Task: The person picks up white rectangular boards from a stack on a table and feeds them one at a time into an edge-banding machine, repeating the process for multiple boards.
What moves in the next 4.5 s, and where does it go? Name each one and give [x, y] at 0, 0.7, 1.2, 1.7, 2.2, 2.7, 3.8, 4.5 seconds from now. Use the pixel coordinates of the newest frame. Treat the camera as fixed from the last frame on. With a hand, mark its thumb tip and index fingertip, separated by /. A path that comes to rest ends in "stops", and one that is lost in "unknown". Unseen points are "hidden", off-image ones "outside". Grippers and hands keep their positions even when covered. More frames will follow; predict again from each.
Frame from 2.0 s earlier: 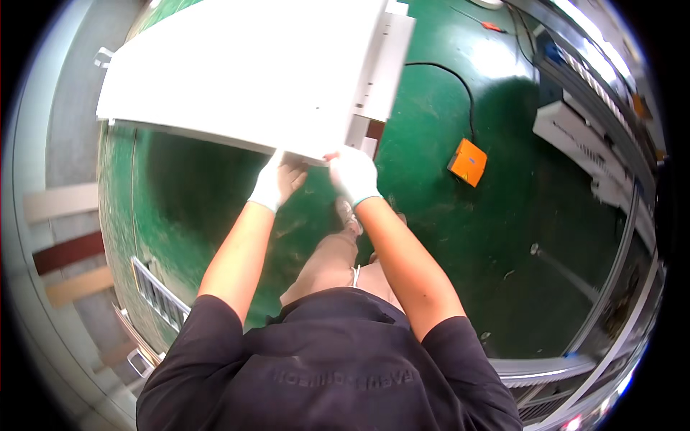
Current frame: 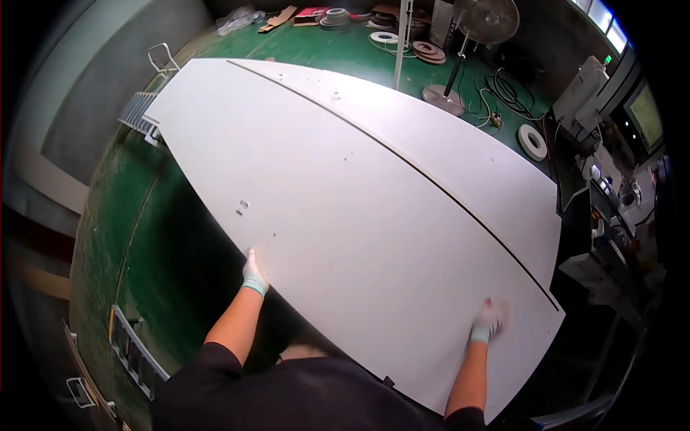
large long white grooved board: [340, 205] [285, 136] [292, 143] [333, 222] [345, 341] [490, 414] [569, 412] [578, 405]
left hand: [258, 244]/[272, 243] [221, 208]/[235, 216] [222, 212]/[239, 217] [219, 193]/[243, 196] [255, 204]/[282, 219] [400, 294]/[418, 305] [524, 366]/[518, 364] [549, 373]/[542, 375]
right hand: [498, 306]/[512, 307] [430, 176]/[441, 173] [431, 164]/[441, 179] [424, 178]/[438, 196] [489, 352]/[486, 363] outside outside outside

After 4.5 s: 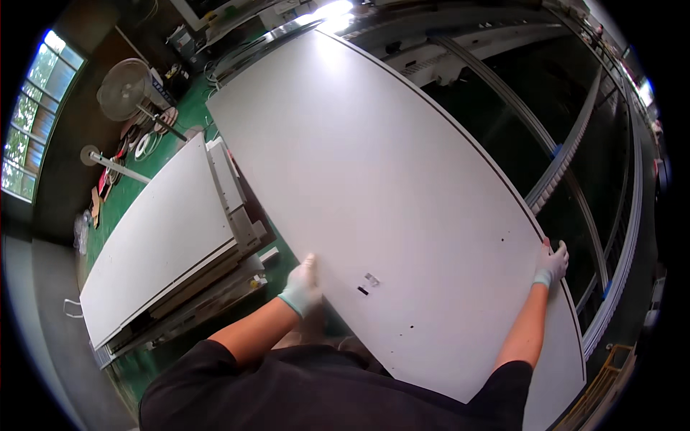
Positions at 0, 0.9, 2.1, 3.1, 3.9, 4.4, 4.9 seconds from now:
large long white grooved board: [415, 221] [364, 164] [357, 135] [430, 88] [584, 81] stops
wide white grooved board: [156, 237] [156, 237] [156, 237] [156, 237] [156, 237] [186, 237] [199, 239]
left hand: [312, 251]/[327, 254] [236, 111]/[240, 126] [243, 86]/[236, 79] [308, 50]/[299, 45] [217, 252]/[220, 261] [229, 260]/[244, 266] [262, 248]/[279, 248]
right hand: [547, 243]/[562, 246] [448, 307]/[458, 314] [429, 295]/[439, 306] [493, 223]/[492, 223] [325, 119]/[321, 131] [252, 205]/[257, 209] [280, 193]/[285, 195]

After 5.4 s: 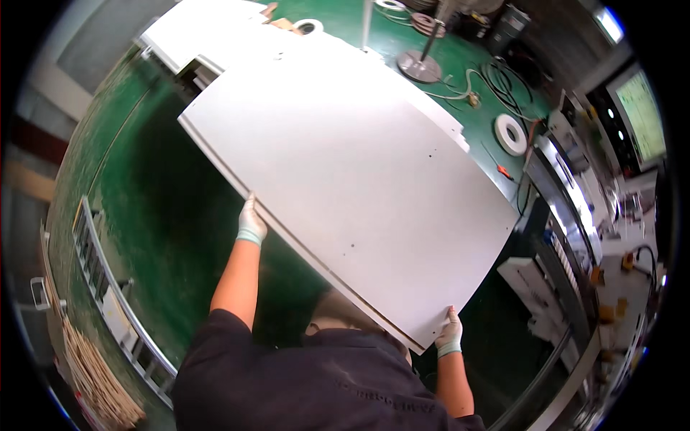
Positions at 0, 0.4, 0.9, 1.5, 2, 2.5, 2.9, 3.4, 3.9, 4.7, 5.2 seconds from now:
wide white grooved board: [345, 183] [419, 251] [459, 403] [483, 401] [515, 337] [552, 312] [570, 292] [578, 299] [580, 324] [565, 424] [565, 424]
left hand: [250, 193]/[259, 191] [268, 231]/[279, 226] [307, 266]/[318, 265] [425, 296]/[427, 301] [466, 194]/[460, 194] [496, 141]/[492, 136] [517, 151]/[520, 145] [531, 166]/[534, 160] [554, 199]/[556, 191] [430, 274]/[435, 262] [264, 169]/[267, 173]
right hand: [453, 305]/[445, 301] [488, 370]/[478, 366] outside outside outside outside outside/[326, 424] [360, 425]/[362, 409] outside/[394, 426] [507, 352]/[502, 346] [454, 277]/[445, 277]

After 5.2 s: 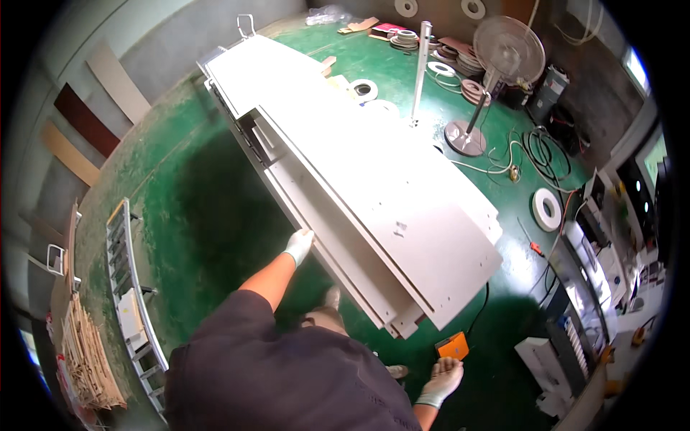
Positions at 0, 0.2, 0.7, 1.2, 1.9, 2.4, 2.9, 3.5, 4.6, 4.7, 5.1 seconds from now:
wide white grooved board: [253, 70] [253, 70] [253, 70] [257, 75] [266, 121] [306, 204] [343, 266] [422, 389] [486, 411] [488, 413] [515, 419]
left hand: [310, 231]/[312, 235] [299, 224]/[300, 228] [241, 134]/[239, 141] [246, 123]/[246, 129] [217, 147]/[227, 151] [236, 199]/[250, 206] [268, 208]/[285, 221] [381, 263]/[387, 281] [483, 300]/[474, 309] [482, 301]/[473, 310] [494, 317]/[487, 326]
right hand: [464, 358]/[455, 357] [424, 311]/[424, 310] [387, 259]/[399, 263] [286, 151]/[290, 153] [316, 223]/[320, 227] [400, 358]/[394, 351] outside outside outside outside outside

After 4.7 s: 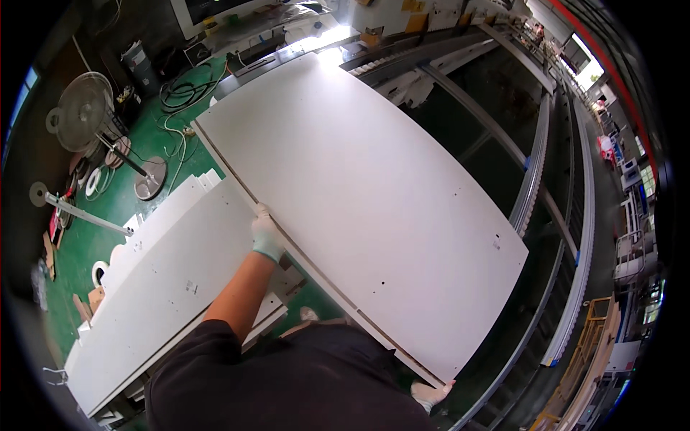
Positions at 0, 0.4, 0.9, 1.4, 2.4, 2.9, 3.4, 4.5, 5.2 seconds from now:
wide white grooved board: [367, 205] [389, 163] [442, 131] [473, 129] [517, 57] stops
long narrow white grooved board: [162, 291] [162, 291] [162, 291] [162, 291] [161, 322] [158, 307] [197, 357] [200, 406] outside
left hand: [262, 204]/[275, 210] [281, 189]/[294, 193] [328, 145]/[337, 153] [362, 112]/[368, 117] outside/[366, 430] [232, 348]/[239, 346] [202, 383]/[204, 372] outside/[191, 422] outside
right hand: [457, 380]/[449, 362] [462, 346]/[449, 333] [496, 292]/[482, 281] [498, 235]/[489, 228] [267, 257]/[286, 258] [274, 246]/[276, 254] [337, 219]/[339, 214] [237, 376]/[257, 376] [364, 428]/[379, 424]

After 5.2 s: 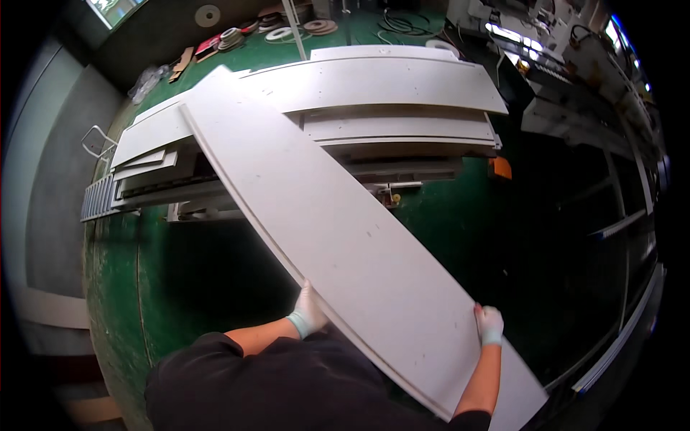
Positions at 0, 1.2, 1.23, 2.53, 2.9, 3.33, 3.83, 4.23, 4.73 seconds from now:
long narrow white grooved board: [340, 248] [601, 228] [606, 228] [584, 141] [576, 96] [571, 81] [574, 86] [587, 93] [598, 107]
left hand: [309, 275]/[334, 280] [559, 204]/[559, 214] [567, 204]/[566, 213] [537, 76]/[525, 76] [530, 60]/[524, 70] [530, 66]/[524, 75] [540, 67]/[537, 75] [551, 75]/[550, 83] [565, 83]/[562, 88]
right hand: [474, 306]/[480, 317] [590, 364]/[578, 377] [594, 362]/[582, 374] [599, 165]/[601, 171] [599, 171]/[601, 182] [600, 168]/[603, 180] [607, 169]/[609, 183] [612, 171]/[612, 183] [616, 157]/[617, 163]

